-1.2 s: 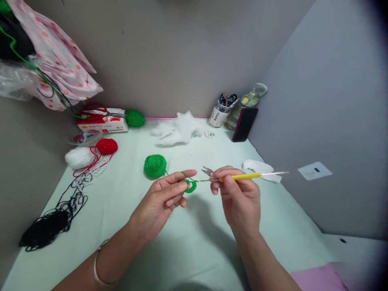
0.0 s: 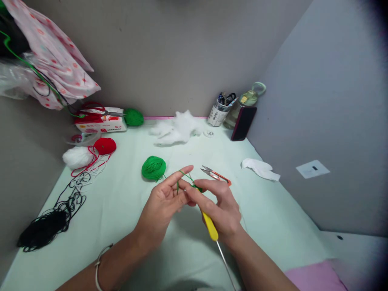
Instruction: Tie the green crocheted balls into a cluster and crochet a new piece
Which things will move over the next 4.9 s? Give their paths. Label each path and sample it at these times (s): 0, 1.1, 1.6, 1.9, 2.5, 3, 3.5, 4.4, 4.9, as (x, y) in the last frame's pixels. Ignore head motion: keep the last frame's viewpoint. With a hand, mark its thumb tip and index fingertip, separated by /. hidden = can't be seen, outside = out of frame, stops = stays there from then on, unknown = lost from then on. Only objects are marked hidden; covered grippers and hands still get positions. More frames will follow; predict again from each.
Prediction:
yellow-handled crochet hook: (209, 222) (235, 179) (234, 203) (213, 223) (233, 179) (243, 176) (238, 184) (226, 192) (238, 189)
small green crocheted ring: (196, 188) (193, 192) (192, 189) (194, 187) (196, 192) (190, 187) (189, 189) (195, 197) (191, 190)
left hand: (195, 188)/(192, 167) (192, 186)/(193, 177) (192, 186)/(196, 171) (194, 189)/(188, 164) (196, 191)/(196, 173) (190, 183)/(189, 183) (190, 183)/(189, 183) (199, 195)/(191, 162) (191, 186)/(188, 166)
right hand: (198, 195)/(186, 189) (216, 184)/(208, 188) (209, 190)/(199, 188) (197, 196)/(187, 191) (217, 181)/(208, 183) (226, 174)/(218, 173) (217, 183)/(208, 183) (200, 191)/(193, 191) (217, 188)/(207, 187)

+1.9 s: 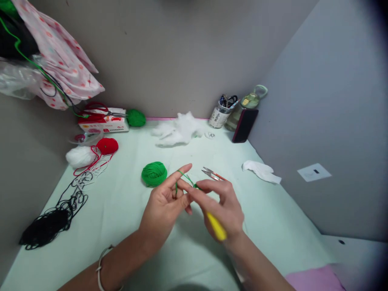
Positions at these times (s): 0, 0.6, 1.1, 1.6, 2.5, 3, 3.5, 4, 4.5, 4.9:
yellow-handled crochet hook: (215, 224) (235, 181) (245, 177) (240, 186) (228, 194) (241, 191) (239, 187) (237, 194) (230, 187) (220, 176)
small green crocheted ring: (196, 188) (198, 193) (192, 188) (191, 190) (197, 198) (193, 190) (192, 189) (195, 189) (197, 195) (198, 197)
left hand: (196, 190)/(190, 165) (198, 192)/(198, 175) (192, 184)/(191, 184) (192, 184)/(191, 184) (201, 196)/(193, 163) (193, 187)/(190, 167) (194, 186)/(191, 167) (195, 188)/(199, 173) (198, 192)/(201, 178) (197, 190)/(201, 176)
right hand: (198, 197)/(190, 192) (219, 182)/(210, 184) (228, 175)/(220, 175) (219, 184)/(211, 184) (202, 192)/(196, 192) (219, 189)/(209, 188) (218, 185)/(209, 185) (213, 188)/(206, 185) (209, 189)/(201, 189) (210, 179)/(206, 187)

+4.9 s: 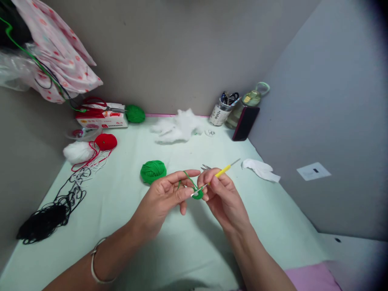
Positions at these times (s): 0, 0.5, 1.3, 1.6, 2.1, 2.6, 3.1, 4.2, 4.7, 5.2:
yellow-handled crochet hook: (221, 173) (234, 223) (232, 184) (228, 214) (228, 178) (232, 176) (231, 193) (240, 186) (242, 196) (221, 231)
small green crocheted ring: (198, 194) (193, 186) (195, 188) (194, 186) (195, 193) (184, 193) (193, 190) (191, 187) (191, 188) (188, 187)
left hand: (197, 187)/(200, 173) (195, 183)/(193, 167) (195, 189)/(193, 169) (195, 185)/(197, 169) (196, 192)/(201, 171) (185, 189)/(198, 181) (196, 191)/(200, 174) (190, 185)/(190, 171) (191, 186)/(191, 173) (187, 182)/(186, 175)
right hand: (210, 176)/(206, 184) (205, 197)/(194, 196) (211, 184)/(202, 185) (203, 193)/(192, 190) (213, 180)/(205, 180) (218, 178)/(211, 181) (205, 189)/(197, 188) (217, 185)/(207, 187) (213, 191)/(204, 194) (199, 197)/(187, 199)

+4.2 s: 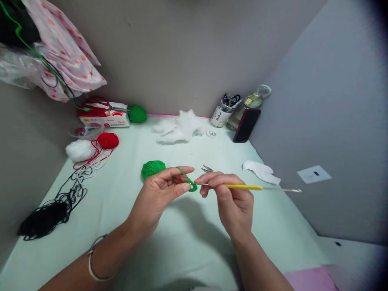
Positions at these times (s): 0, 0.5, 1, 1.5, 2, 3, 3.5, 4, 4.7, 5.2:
yellow-handled crochet hook: (241, 187) (243, 197) (222, 231) (211, 226) (240, 190) (226, 175) (232, 178) (229, 192) (230, 178) (229, 176)
small green crocheted ring: (192, 187) (193, 188) (189, 187) (193, 187) (188, 184) (190, 198) (190, 201) (192, 187) stops
left hand: (192, 185)/(191, 171) (192, 186)/(192, 173) (188, 182)/(187, 175) (194, 184)/(193, 168) (188, 184)/(189, 167) (196, 198)/(205, 178) (195, 199)/(207, 176) (197, 189)/(194, 169) (192, 181)/(191, 165) (192, 182)/(193, 171)
right hand: (219, 185)/(209, 186) (215, 191)/(206, 193) (200, 197)/(188, 199) (197, 194)/(185, 191) (218, 185)/(209, 185) (217, 175)/(210, 183) (219, 181)/(211, 186) (205, 186)/(198, 186) (215, 178)/(206, 181) (216, 173)/(210, 175)

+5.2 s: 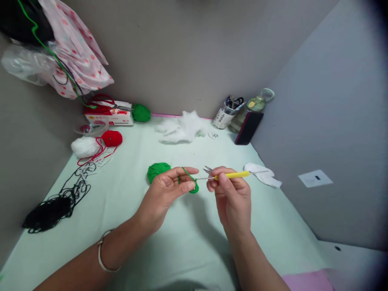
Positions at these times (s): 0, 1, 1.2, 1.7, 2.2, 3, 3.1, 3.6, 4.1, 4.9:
yellow-handled crochet hook: (233, 175) (202, 196) (204, 210) (202, 214) (200, 226) (194, 217) (193, 218) (194, 188) (203, 177) (202, 176)
small green crocheted ring: (194, 188) (184, 182) (189, 191) (189, 193) (191, 203) (185, 202) (185, 202) (185, 184) (188, 187) (189, 195)
orange thread snips: (209, 171) (209, 171) (212, 174) (218, 172) (207, 182) (200, 182) (200, 182) (210, 189) (227, 175) (208, 193)
left hand: (197, 180)/(197, 170) (189, 171)/(190, 162) (196, 180)/(197, 164) (196, 183)/(198, 163) (199, 195)/(204, 171) (195, 199)/(199, 170) (194, 199)/(198, 170) (191, 176)/(187, 155) (195, 181)/(191, 161) (195, 187)/(196, 178)
right hand: (220, 173)/(214, 175) (208, 174)/(203, 163) (216, 180)/(213, 176) (211, 175)/(205, 166) (194, 187)/(197, 177) (193, 186)/(197, 185) (192, 185)/(198, 189) (187, 192)/(190, 194) (201, 178)/(198, 174) (202, 190)/(198, 196)

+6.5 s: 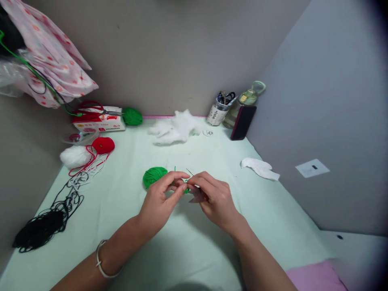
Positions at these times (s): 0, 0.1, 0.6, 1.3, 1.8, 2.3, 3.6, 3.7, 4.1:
yellow-handled crochet hook: (192, 175) (192, 174) (194, 178) (190, 174) (191, 174) (196, 178) (201, 183) stops
small green crocheted ring: (187, 188) (187, 187) (186, 183) (182, 179) (184, 182) (185, 182) (193, 175) (203, 162) (210, 150)
orange thread snips: (198, 196) (203, 192) (212, 182) (198, 184) (199, 186) (197, 186) (206, 171) (216, 161) (198, 175)
left hand: (187, 184)/(189, 179) (189, 185)/(189, 176) (188, 181)/(182, 182) (183, 178)/(176, 178) (185, 182)/(179, 182) (183, 178)/(180, 180) (181, 175)/(177, 177) (174, 170)/(173, 173) (178, 219)/(190, 207)
right hand: (198, 188)/(188, 189) (195, 187)/(191, 189) (195, 175)/(195, 179) (190, 185)/(189, 181) (190, 184)/(190, 189) (196, 179)/(190, 200) (195, 173)/(196, 179) (206, 162)/(205, 165) (198, 180)/(199, 178)

